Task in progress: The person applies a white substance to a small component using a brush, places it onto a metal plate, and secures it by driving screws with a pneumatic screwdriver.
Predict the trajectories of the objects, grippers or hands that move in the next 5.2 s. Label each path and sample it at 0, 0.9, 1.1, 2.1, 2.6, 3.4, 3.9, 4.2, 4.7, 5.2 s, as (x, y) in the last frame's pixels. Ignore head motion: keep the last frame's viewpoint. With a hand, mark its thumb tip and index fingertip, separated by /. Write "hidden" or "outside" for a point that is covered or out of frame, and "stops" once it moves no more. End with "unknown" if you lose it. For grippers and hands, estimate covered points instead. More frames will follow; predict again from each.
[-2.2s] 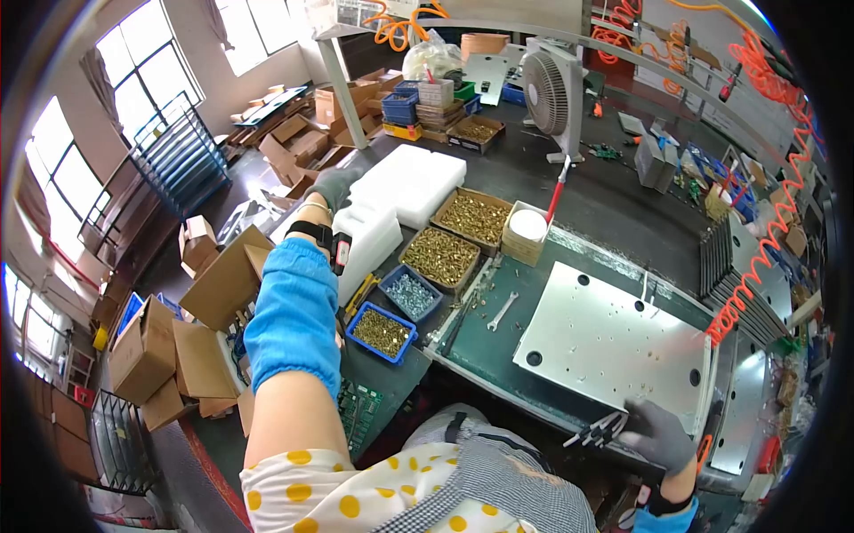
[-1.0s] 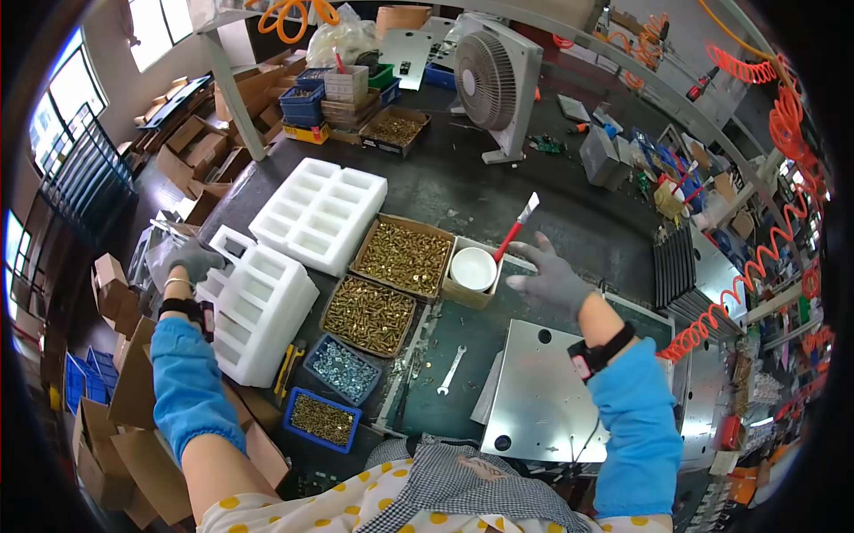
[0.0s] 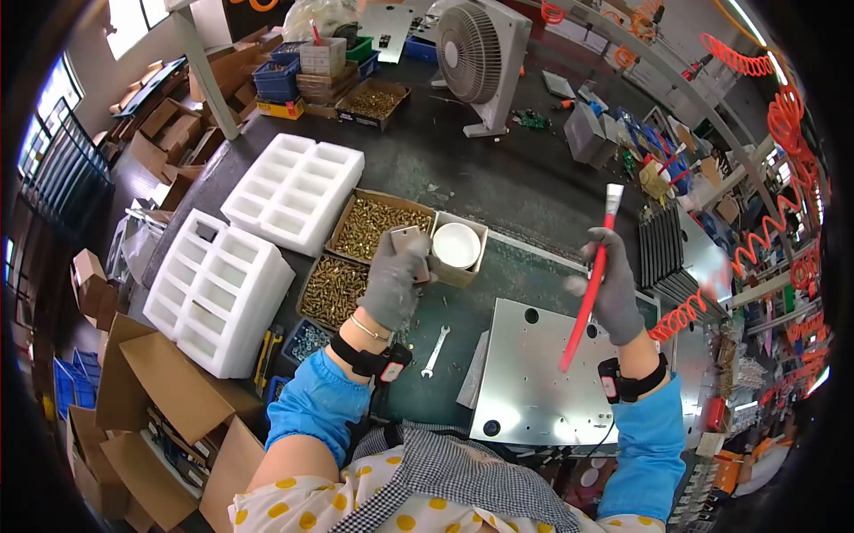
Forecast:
black terminal module with metal base: (408, 248) (399, 269) (405, 277) (476, 333) (486, 347) (489, 360) (496, 367) (504, 347) (501, 360) (500, 359)
red-handled brush: (592, 282) (487, 267) (483, 280) (612, 323) (628, 349) (626, 377) (618, 386) (639, 388) (612, 393) (615, 389)
left hand: (420, 236)/(418, 235) (375, 264)/(399, 257) (386, 266)/(411, 268) (469, 307)/(499, 328) (479, 318)/(502, 350) (482, 335)/(504, 364) (490, 342)/(513, 366) (485, 353)/(511, 344) (483, 383)/(499, 331) (486, 383)/(502, 326)
right hand: (565, 283)/(592, 234) (467, 257)/(466, 245) (470, 264)/(466, 251) (574, 328)/(572, 315) (592, 356)/(589, 344) (605, 379)/(605, 369) (609, 384)/(606, 377) (636, 383)/(635, 374) (609, 387)/(604, 383) (613, 385)/(608, 379)

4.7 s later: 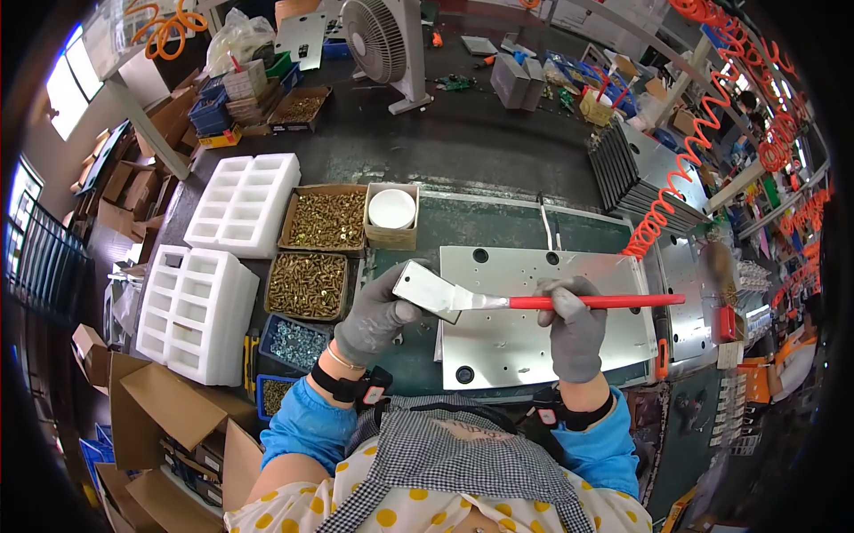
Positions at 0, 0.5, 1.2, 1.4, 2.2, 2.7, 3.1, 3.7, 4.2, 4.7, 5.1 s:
black terminal module with metal base: (430, 292) (422, 288) (413, 267) (435, 280) (414, 281) (414, 278) (342, 240) (315, 249) (351, 234) (407, 246) (503, 265)
red-handled brush: (567, 302) (569, 298) (575, 298) (544, 313) (574, 307) (559, 304) (579, 270) (471, 140) (431, 154) (421, 162) (421, 162)
left hand: (409, 314)/(427, 267) (405, 310)/(423, 259) (408, 291)/(406, 242) (429, 303)/(423, 249) (405, 305)/(407, 253) (410, 301)/(409, 254) (325, 260)/(339, 231) (301, 256)/(313, 246) (320, 237)/(346, 230) (376, 234)/(404, 244) (445, 288)/(449, 293)
right hand: (558, 296)/(551, 292) (563, 292)/(555, 287) (566, 297)/(559, 284) (522, 309)/(513, 297) (559, 304)/(551, 293) (556, 302)/(549, 289) (560, 267)/(554, 248) (457, 161)/(446, 139) (421, 176)/(409, 160) (426, 232)/(412, 215) (519, 278)/(522, 243)

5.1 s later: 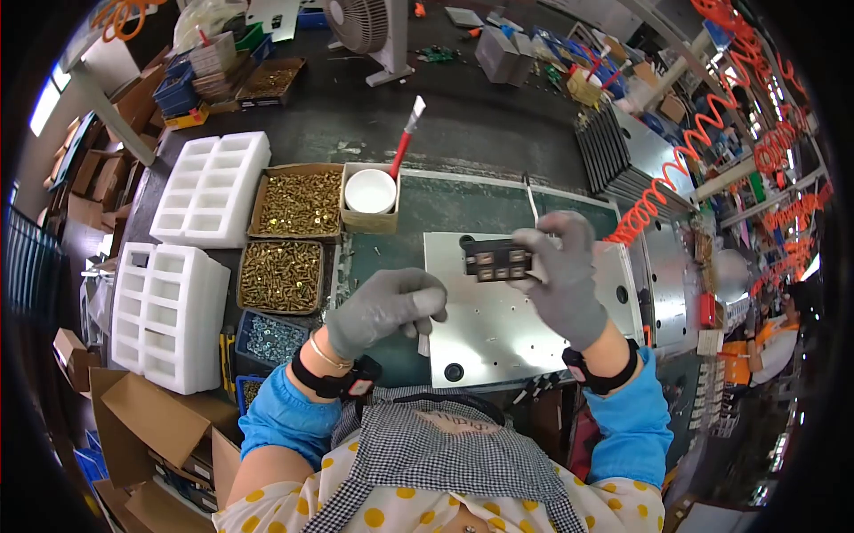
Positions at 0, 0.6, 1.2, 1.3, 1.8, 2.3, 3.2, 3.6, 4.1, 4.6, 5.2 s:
black terminal module with metal base: (498, 260) (497, 307) stops
left hand: (437, 291)/(439, 291) (479, 332)/(484, 291) (478, 322)/(482, 294) (479, 322)/(482, 294) (479, 321)/(484, 294) (478, 324)/(484, 286) (283, 272)/(276, 249) (271, 253)/(276, 246) (238, 235)/(236, 232) (333, 269)/(344, 266) (456, 282)/(456, 264)
right hand: (516, 278)/(522, 241) (508, 327)/(515, 294) (508, 324)/(513, 293) (508, 323)/(513, 293) (509, 324)/(514, 292) (507, 326)/(515, 290) (534, 339)/(541, 306) (578, 339)/(586, 314) (660, 321)/(662, 311) (608, 299)/(618, 285) (751, 338)/(750, 294)

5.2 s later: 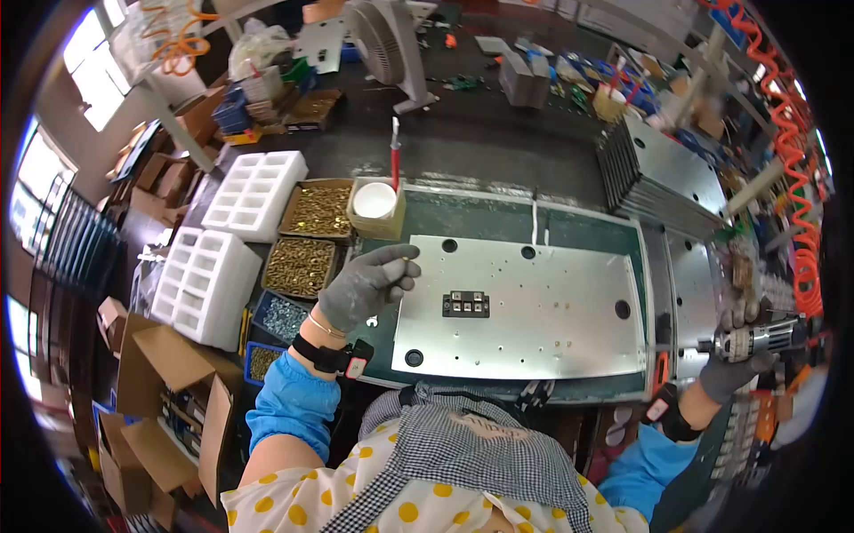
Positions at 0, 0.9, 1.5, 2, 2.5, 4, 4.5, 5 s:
pneumatic screwdriver: (758, 341) (596, 314) (546, 275) (614, 300) (651, 350) (557, 276) (485, 250) (470, 243)
brass screw: hidden (453, 324) (469, 292) (479, 271) hidden (457, 298) hidden hidden
left hand: (401, 264)/(412, 253) (437, 328)/(452, 308) (418, 307)/(425, 277) (444, 257)/(457, 239) (476, 265)/(484, 262) (420, 319)/(432, 273) (438, 321)/(444, 284) (448, 315)/(445, 295)
right hand: (762, 353)/(761, 297) (565, 306)/(597, 256) (483, 275)/(522, 223) (581, 288)/(622, 250) (619, 338)/(658, 307) (511, 265)/(550, 220) (423, 264)/(446, 218) (410, 266)/(429, 223)

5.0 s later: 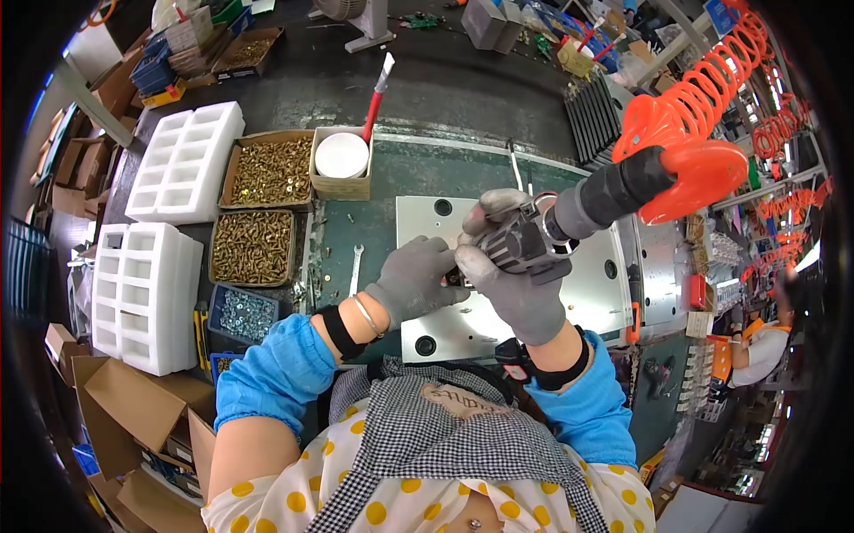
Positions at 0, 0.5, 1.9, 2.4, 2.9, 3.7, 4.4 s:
pneumatic screwdriver: (544, 232) (662, 253) (674, 295) (672, 287) (673, 285) (683, 299) (677, 302)
brass screw: hidden (429, 242) hidden (470, 216) (481, 232) (499, 259) hidden
left hand: (462, 294)/(453, 270) (435, 255)/(442, 234) (490, 299)/(494, 243) (450, 250)/(445, 209) (469, 215)/(472, 205) (498, 274)/(506, 259) (499, 292)/(528, 257)
right hand: (462, 260)/(482, 202) (595, 241)/(646, 175) (651, 279)/(675, 240) (647, 268)/(667, 237) (653, 270)/(671, 244) (664, 284)/(690, 251) (645, 280)/(672, 253)

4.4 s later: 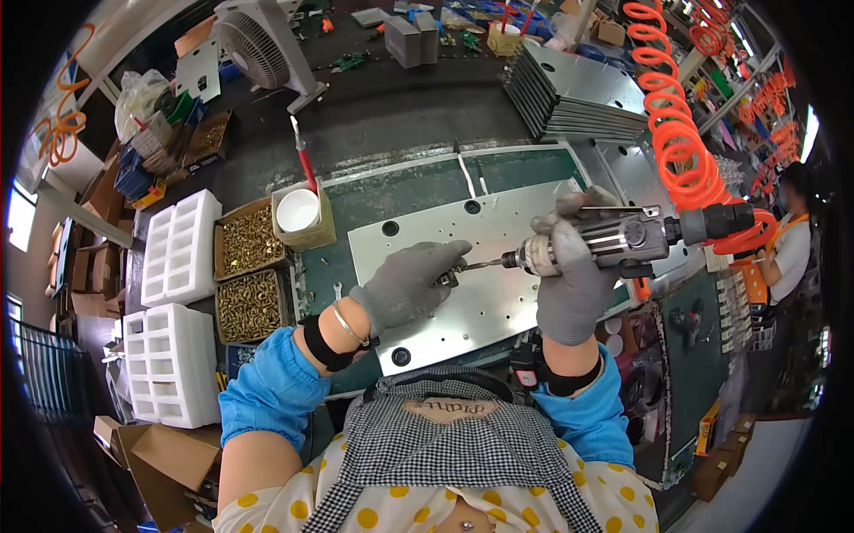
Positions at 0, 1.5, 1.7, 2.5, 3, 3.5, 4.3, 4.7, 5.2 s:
pneumatic screwdriver: (614, 241) (498, 213) (491, 188) (485, 191) (474, 195) (471, 187) (489, 181) (493, 173) (482, 184)
left hand: (441, 290)/(461, 249) (414, 301)/(406, 271) (414, 297)/(405, 270) (417, 301)/(405, 267) stops
right hand: (560, 230)/(589, 189) (431, 242)/(440, 192) (434, 230)/(440, 182) (433, 236)/(433, 185) (434, 245)/(433, 198) (436, 241)/(434, 195) (443, 229)/(445, 195) (450, 214)/(449, 191) (439, 230)/(441, 197)

